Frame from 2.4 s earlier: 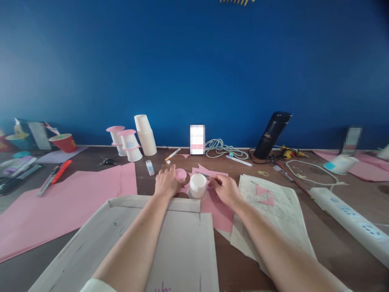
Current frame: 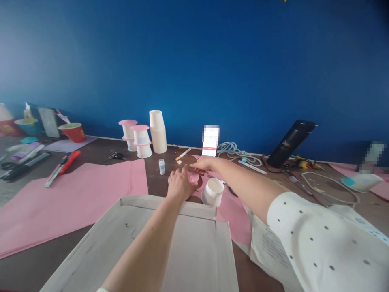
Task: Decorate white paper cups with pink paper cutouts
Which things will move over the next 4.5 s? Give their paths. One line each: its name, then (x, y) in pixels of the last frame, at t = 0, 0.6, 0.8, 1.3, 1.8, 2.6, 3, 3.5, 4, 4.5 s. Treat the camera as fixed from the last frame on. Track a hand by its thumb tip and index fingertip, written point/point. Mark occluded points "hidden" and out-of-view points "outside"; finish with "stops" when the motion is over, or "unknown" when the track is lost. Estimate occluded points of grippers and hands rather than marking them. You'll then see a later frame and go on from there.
pink paper circle: (193, 177) (193, 170) (203, 155) (220, 177) (218, 182) (219, 185) stops
left hand: (196, 181)/(186, 165) (199, 178)/(186, 159) (197, 164)/(187, 153) (209, 170)/(206, 179) (210, 178)/(203, 184) (214, 182)/(203, 190) (215, 184)/(203, 192) (216, 185)/(203, 192) (217, 186)/(204, 191) (215, 185)/(206, 188)
right hand: (186, 166)/(192, 167) (193, 162)/(198, 162) (211, 148)/(211, 150) (231, 176)/(232, 180) (230, 180)/(230, 185) (228, 182)/(230, 187) (227, 183)/(231, 189) (227, 183)/(229, 189) stops

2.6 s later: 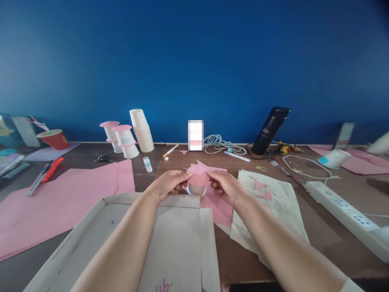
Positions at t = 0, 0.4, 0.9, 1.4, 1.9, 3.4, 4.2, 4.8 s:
left hand: (193, 172)/(185, 181) (194, 174)/(185, 183) (195, 174)/(185, 183) (195, 175)/(185, 182) (195, 175)/(188, 180) (194, 175)/(196, 169) stops
right hand: (207, 171)/(210, 176) (206, 172)/(211, 177) (206, 172)/(210, 178) (204, 173)/(210, 179) (204, 174)/(209, 178) (205, 175)/(198, 169) (206, 175)/(198, 169) (204, 172)/(196, 167)

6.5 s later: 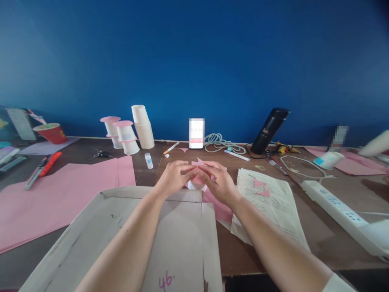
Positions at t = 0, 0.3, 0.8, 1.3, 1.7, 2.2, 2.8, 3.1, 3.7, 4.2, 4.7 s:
left hand: (198, 171)/(197, 166) (199, 173)/(197, 165) (199, 173)/(197, 165) (199, 173)/(198, 165) (200, 174)/(198, 166) (200, 175)/(198, 165) (200, 174)/(198, 167) (200, 175)/(197, 162) (199, 181)/(200, 165) (197, 182)/(199, 166) (200, 182)/(197, 162)
right hand: (201, 173)/(197, 166) (199, 177)/(198, 166) (198, 178)/(198, 166) (210, 167)/(209, 160) (206, 170)/(206, 162) (206, 170)/(205, 162) (202, 174)/(204, 161) (203, 176)/(208, 157) (196, 188)/(202, 161) stops

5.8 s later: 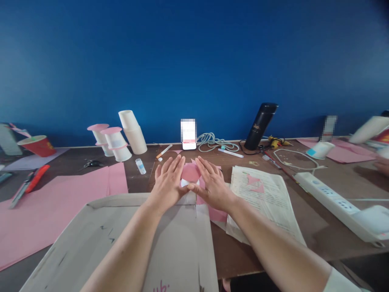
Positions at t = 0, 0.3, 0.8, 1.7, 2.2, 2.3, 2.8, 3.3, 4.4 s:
left hand: (193, 182)/(185, 158) (195, 183)/(188, 162) (194, 184)/(190, 163) (189, 183)/(188, 162) (193, 181)/(185, 158) (193, 181)/(186, 159) (193, 181)/(187, 158) (192, 183)/(193, 162) (190, 183)/(187, 161)
right hand: (192, 184)/(196, 159) (188, 179)/(192, 160) (186, 179)/(190, 162) (188, 184)/(194, 161) (184, 190)/(195, 162) (184, 191)/(194, 163) (184, 191)/(196, 161) (185, 194)/(192, 164) (186, 180)/(193, 154)

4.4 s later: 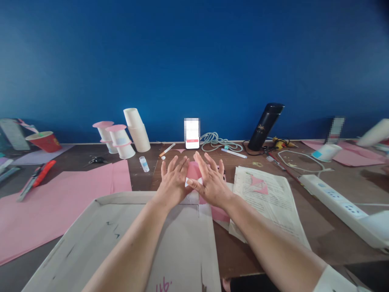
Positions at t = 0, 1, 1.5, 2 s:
left hand: (193, 182)/(190, 160) (192, 182)/(190, 161) (195, 180)/(173, 158) unknown
right hand: (190, 179)/(197, 153) (191, 185)/(198, 162) (192, 183)/(211, 154) (190, 188)/(212, 155)

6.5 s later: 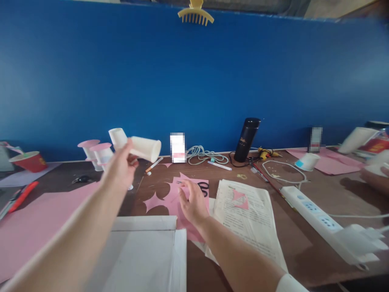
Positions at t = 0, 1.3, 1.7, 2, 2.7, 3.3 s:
white paper cup: hidden (175, 176) (170, 176) (169, 176) (186, 182) (158, 172)
right hand: (181, 189)/(180, 182) (180, 190)/(176, 184) (178, 194)/(168, 186) (177, 195)/(168, 188) (190, 186)/(189, 179) (189, 181)/(190, 171)

